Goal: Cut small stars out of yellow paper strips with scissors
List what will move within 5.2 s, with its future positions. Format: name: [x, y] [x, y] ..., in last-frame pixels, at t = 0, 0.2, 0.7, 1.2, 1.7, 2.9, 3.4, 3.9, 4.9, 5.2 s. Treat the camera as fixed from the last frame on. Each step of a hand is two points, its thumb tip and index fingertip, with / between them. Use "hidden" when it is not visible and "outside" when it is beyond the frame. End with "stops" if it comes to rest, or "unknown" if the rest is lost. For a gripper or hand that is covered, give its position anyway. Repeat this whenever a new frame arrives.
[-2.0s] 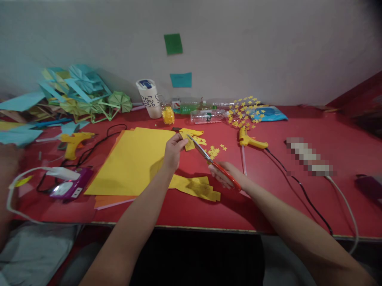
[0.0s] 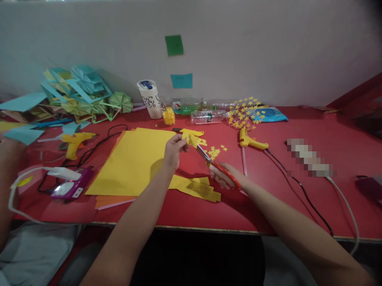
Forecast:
red-handled scissors: [211, 160] [211, 161] [211, 160] [224, 146] [235, 145] [213, 158] stops
short yellow paper strip: [190, 140] [189, 139] [177, 132] [210, 154] [218, 153] [192, 141] [188, 140] [188, 139] [193, 145] [195, 143]
left hand: [187, 140]/[184, 143] [187, 140]/[184, 143] [177, 135]/[174, 139] [208, 157]/[203, 156] [199, 148]/[193, 150] [190, 142]/[186, 142] [184, 137]/[181, 140] [184, 137]/[181, 140] [189, 141]/[188, 144] [191, 142]/[191, 145]
right hand: [206, 166]/[213, 177] [206, 167]/[213, 178] [206, 166]/[213, 175] [213, 157]/[222, 162] [220, 155]/[230, 160] [207, 168]/[219, 171] [205, 171]/[218, 173] [205, 169]/[217, 173] [205, 170]/[215, 175] [207, 167]/[213, 175]

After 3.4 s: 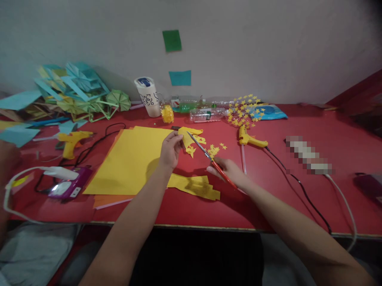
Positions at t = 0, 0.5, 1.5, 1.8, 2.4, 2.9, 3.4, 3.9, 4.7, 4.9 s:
short yellow paper strip: [186, 138] [186, 137] [192, 143] [194, 141] [194, 141] [194, 140] [194, 140] [194, 142] [190, 144] [186, 144]
left hand: [183, 135]/[180, 138] [182, 136]/[180, 139] [188, 139]/[186, 142] [190, 140]/[190, 144] [191, 140]/[190, 145] [192, 140]/[191, 143] [192, 140]/[191, 144] [190, 140]/[190, 143] [186, 138]/[183, 141] [184, 137]/[181, 139]
right hand: [203, 170]/[217, 171] [204, 167]/[216, 171] [204, 169]/[215, 173] [206, 166]/[212, 174] [205, 166]/[211, 175] [203, 165]/[210, 176] [203, 166]/[211, 175] stops

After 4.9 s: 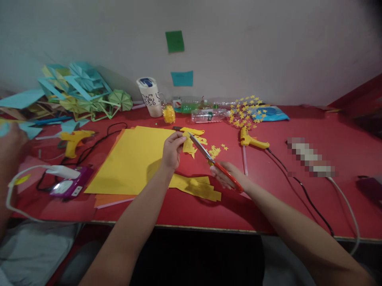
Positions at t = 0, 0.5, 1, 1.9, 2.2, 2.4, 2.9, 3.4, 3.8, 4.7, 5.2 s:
short yellow paper strip: [188, 145] [182, 142] [181, 140] [181, 140] [181, 140] [182, 140] [182, 140] [182, 140] [183, 142] [188, 145] [190, 145]

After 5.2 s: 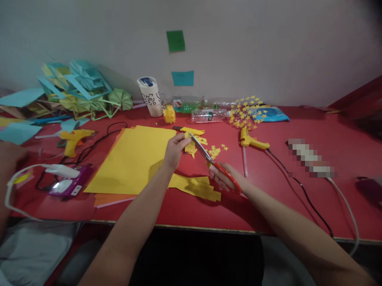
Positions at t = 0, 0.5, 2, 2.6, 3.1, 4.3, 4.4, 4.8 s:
short yellow paper strip: [190, 145] [189, 145] [180, 136] stops
left hand: [193, 139]/[186, 146] [193, 139]/[186, 145] [188, 132]/[188, 140] [186, 137]/[184, 140] stops

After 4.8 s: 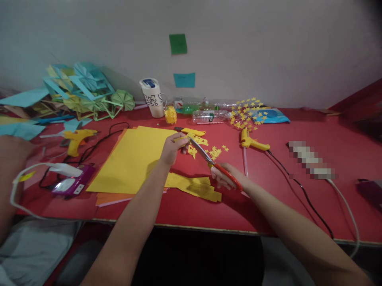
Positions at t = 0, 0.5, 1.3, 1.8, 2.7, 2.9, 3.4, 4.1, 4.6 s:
short yellow paper strip: [180, 139] [182, 140] [182, 140] [181, 136] [181, 131] [182, 131] [183, 131] [187, 129] [186, 129]

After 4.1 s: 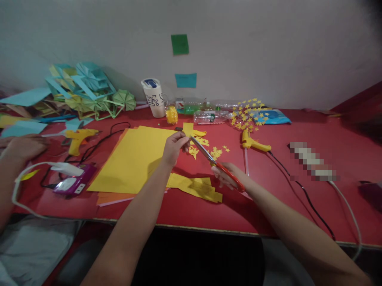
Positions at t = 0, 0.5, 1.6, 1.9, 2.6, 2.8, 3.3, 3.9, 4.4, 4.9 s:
left hand: [188, 138]/[186, 142] [189, 138]/[187, 143] [188, 139]/[186, 143] [189, 139]/[186, 143] [187, 138]/[186, 144] [188, 138]/[188, 143] [191, 140]/[191, 146] stops

